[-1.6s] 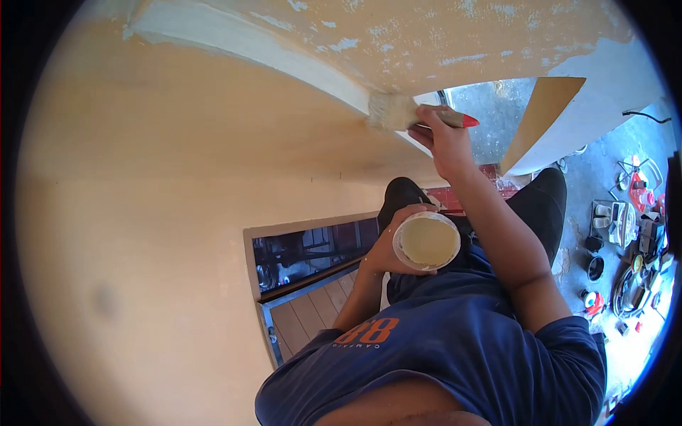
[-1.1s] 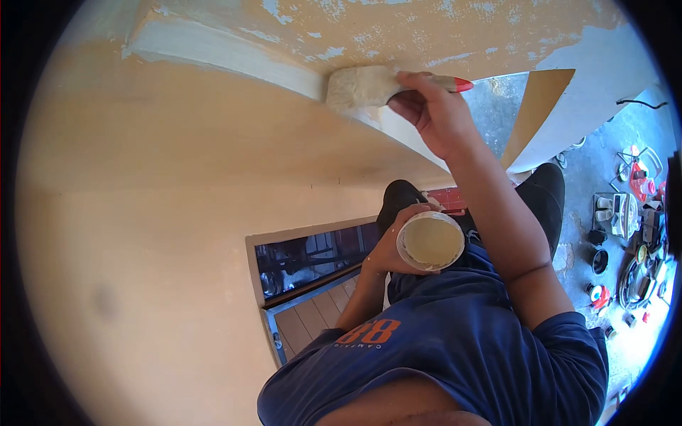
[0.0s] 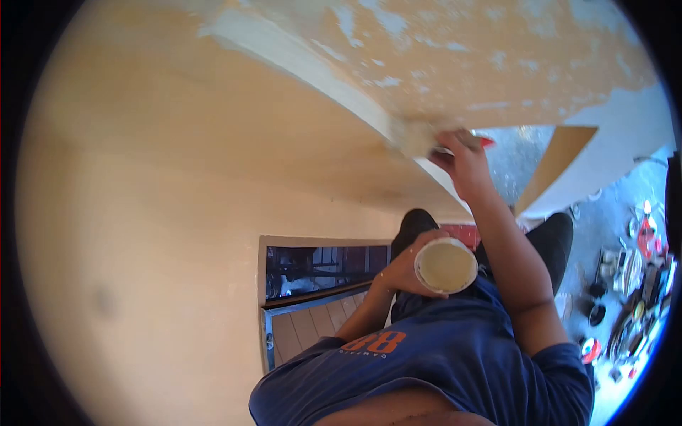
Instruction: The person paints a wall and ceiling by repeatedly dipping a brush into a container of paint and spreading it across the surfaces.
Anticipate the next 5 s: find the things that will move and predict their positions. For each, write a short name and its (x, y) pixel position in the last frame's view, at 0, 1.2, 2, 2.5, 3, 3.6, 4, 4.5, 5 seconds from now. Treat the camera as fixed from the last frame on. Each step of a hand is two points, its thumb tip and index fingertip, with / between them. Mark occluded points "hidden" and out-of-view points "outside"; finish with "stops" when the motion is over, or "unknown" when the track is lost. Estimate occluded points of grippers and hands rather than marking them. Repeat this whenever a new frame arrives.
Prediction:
paintbrush with red-tipped handle: (439, 140) outside (447, 134) (439, 93) (454, 148) (464, 161) (481, 152) (518, 181) (515, 201)
clear plastic paint container: (445, 266) (437, 269) (443, 268) (440, 271) (437, 264) (439, 265) (437, 263) (438, 234) (429, 229)
left hand: (442, 298)/(446, 234) (437, 300)/(439, 236) (444, 304)/(449, 238) (443, 306)/(444, 237) (442, 300)/(442, 234) (443, 302)/(444, 235) (443, 301)/(444, 233) (452, 265)/(439, 218) (447, 255)/(429, 215)
right hand: (447, 136)/(446, 132) outside (443, 127)/(449, 127) (443, 92)/(441, 91) (450, 143)/(452, 146) (459, 155)/(462, 157) (490, 142)/(483, 144) (515, 164)/(520, 171) (515, 185)/(509, 192)

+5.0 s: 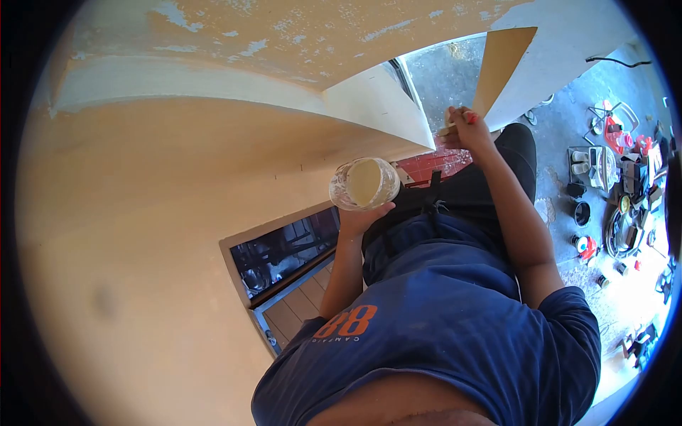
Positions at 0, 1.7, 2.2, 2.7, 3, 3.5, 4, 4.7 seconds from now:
paintbrush with red-tipped handle: (455, 127) hidden hidden (441, 132) (439, 125) (426, 127) (446, 114) (413, 169)
clear plastic paint container: (364, 184) hidden hidden (417, 147) (412, 141) (396, 147) (390, 152) (394, 154)

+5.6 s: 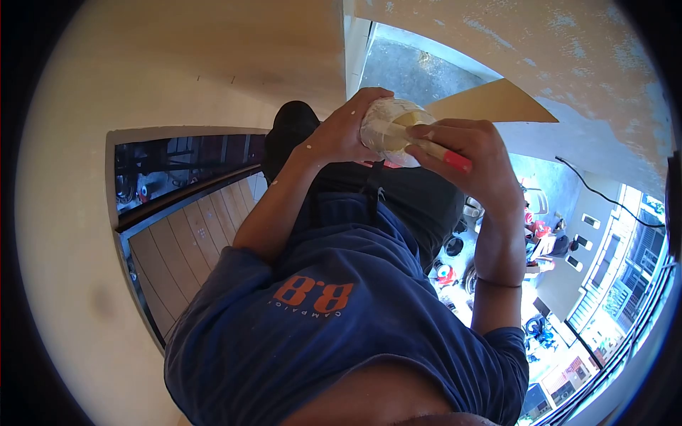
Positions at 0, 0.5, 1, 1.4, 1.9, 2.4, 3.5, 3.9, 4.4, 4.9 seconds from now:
paintbrush with red-tipped handle: (420, 143) (462, 149) (500, 147) (527, 143) (488, 127) (456, 122) (424, 112) (443, 58) hidden hidden
clear plastic paint container: (395, 131) (401, 129) (407, 120) (411, 117) (399, 109) (372, 105) (340, 102) (348, 96) (341, 91) (344, 99)
left hand: (382, 158)/(391, 96) (389, 157)/(389, 94) (402, 158)/(398, 86) (406, 158)/(397, 85) (404, 146)/(384, 78) (385, 136)/(355, 80) (364, 133)/(335, 83) (368, 133)/(348, 82) (367, 131)/(345, 75) (374, 140)/(355, 80)
right hand: (418, 154)/(420, 135) (471, 165)/(471, 141) (513, 170)/(518, 145) (556, 188)/(546, 149) (520, 155)/(505, 131) (492, 136)/(476, 122) (448, 123)/(440, 110) (480, 84)/(464, 64) unknown

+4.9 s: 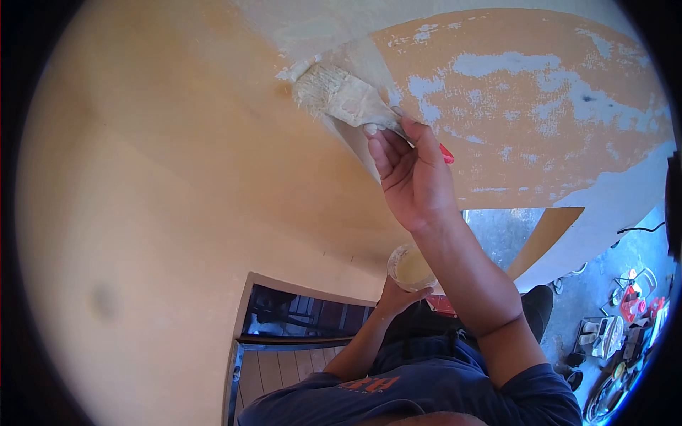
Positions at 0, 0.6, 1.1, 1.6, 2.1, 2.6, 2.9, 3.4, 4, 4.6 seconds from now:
paintbrush with red-tipped handle: (378, 114) (382, 105) (423, 195) (427, 203) (444, 172) (422, 180) (440, 206) (402, 149) (386, 105) (380, 107)
clear plastic paint container: (412, 267) (415, 268) (410, 271) (408, 274) (412, 278) (414, 279) (415, 279) (415, 281) (418, 281) hidden
right hand: (408, 119)/(392, 115) (418, 110)/(402, 108) (447, 198)/(436, 195) (447, 205)/(436, 204) (458, 191)/(459, 177) (432, 199)/(432, 188) (448, 223)/(448, 214) (415, 164)/(416, 152) (395, 129)/(401, 115) (393, 129)/(393, 118)

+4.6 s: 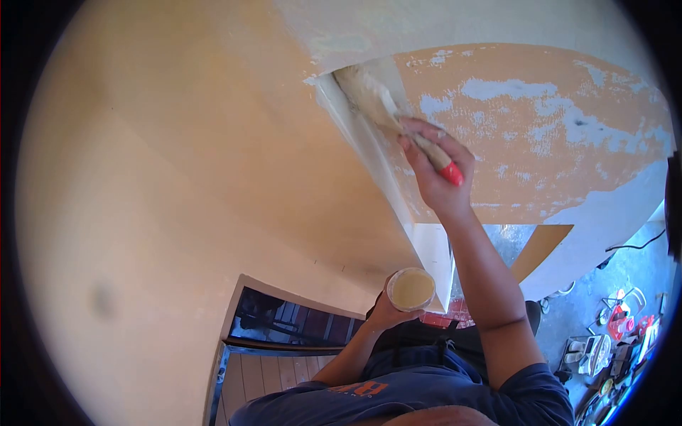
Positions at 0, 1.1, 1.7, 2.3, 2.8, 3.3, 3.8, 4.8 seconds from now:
paintbrush with red-tipped handle: (396, 122) (430, 230) (429, 229) (450, 254) (447, 237) (443, 233) (444, 243) (447, 248)
clear plastic paint container: hidden (406, 294) (403, 295) (403, 299) (403, 303) (409, 307) stops
right hand: (406, 143)/(407, 134) (437, 247)/(440, 243) (436, 246)/(437, 242) (452, 262)/(453, 256) (452, 233)/(449, 232) (446, 229)/(445, 228) (457, 242)/(449, 240) (457, 246)/(451, 244)

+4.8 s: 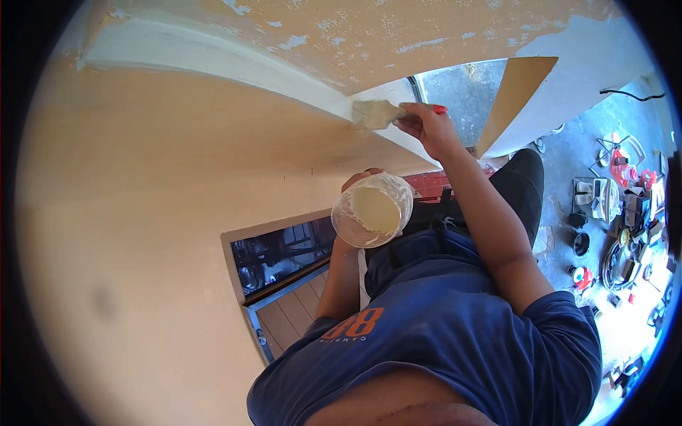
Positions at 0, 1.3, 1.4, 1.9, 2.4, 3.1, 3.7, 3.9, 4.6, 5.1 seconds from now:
paintbrush with red-tipped handle: (397, 113) (399, 110) (382, 100) outside (272, 5) outside outside outside (160, 4) outside
clear plastic paint container: (373, 210) (377, 218) (378, 219) (382, 216) (365, 218) (366, 231) stops
left hand: (399, 238)/(368, 177) (397, 250)/(378, 177) (391, 255)/(376, 176) (386, 253)/(379, 169) (386, 257)/(366, 182) (369, 248)/(366, 190) (376, 252)/(368, 190) (374, 242)/(367, 185) (374, 251)/(370, 189) (372, 244)/(374, 189)
right hand: (409, 107)/(401, 107) (402, 102)/(400, 103) (382, 92)/(381, 94) unknown

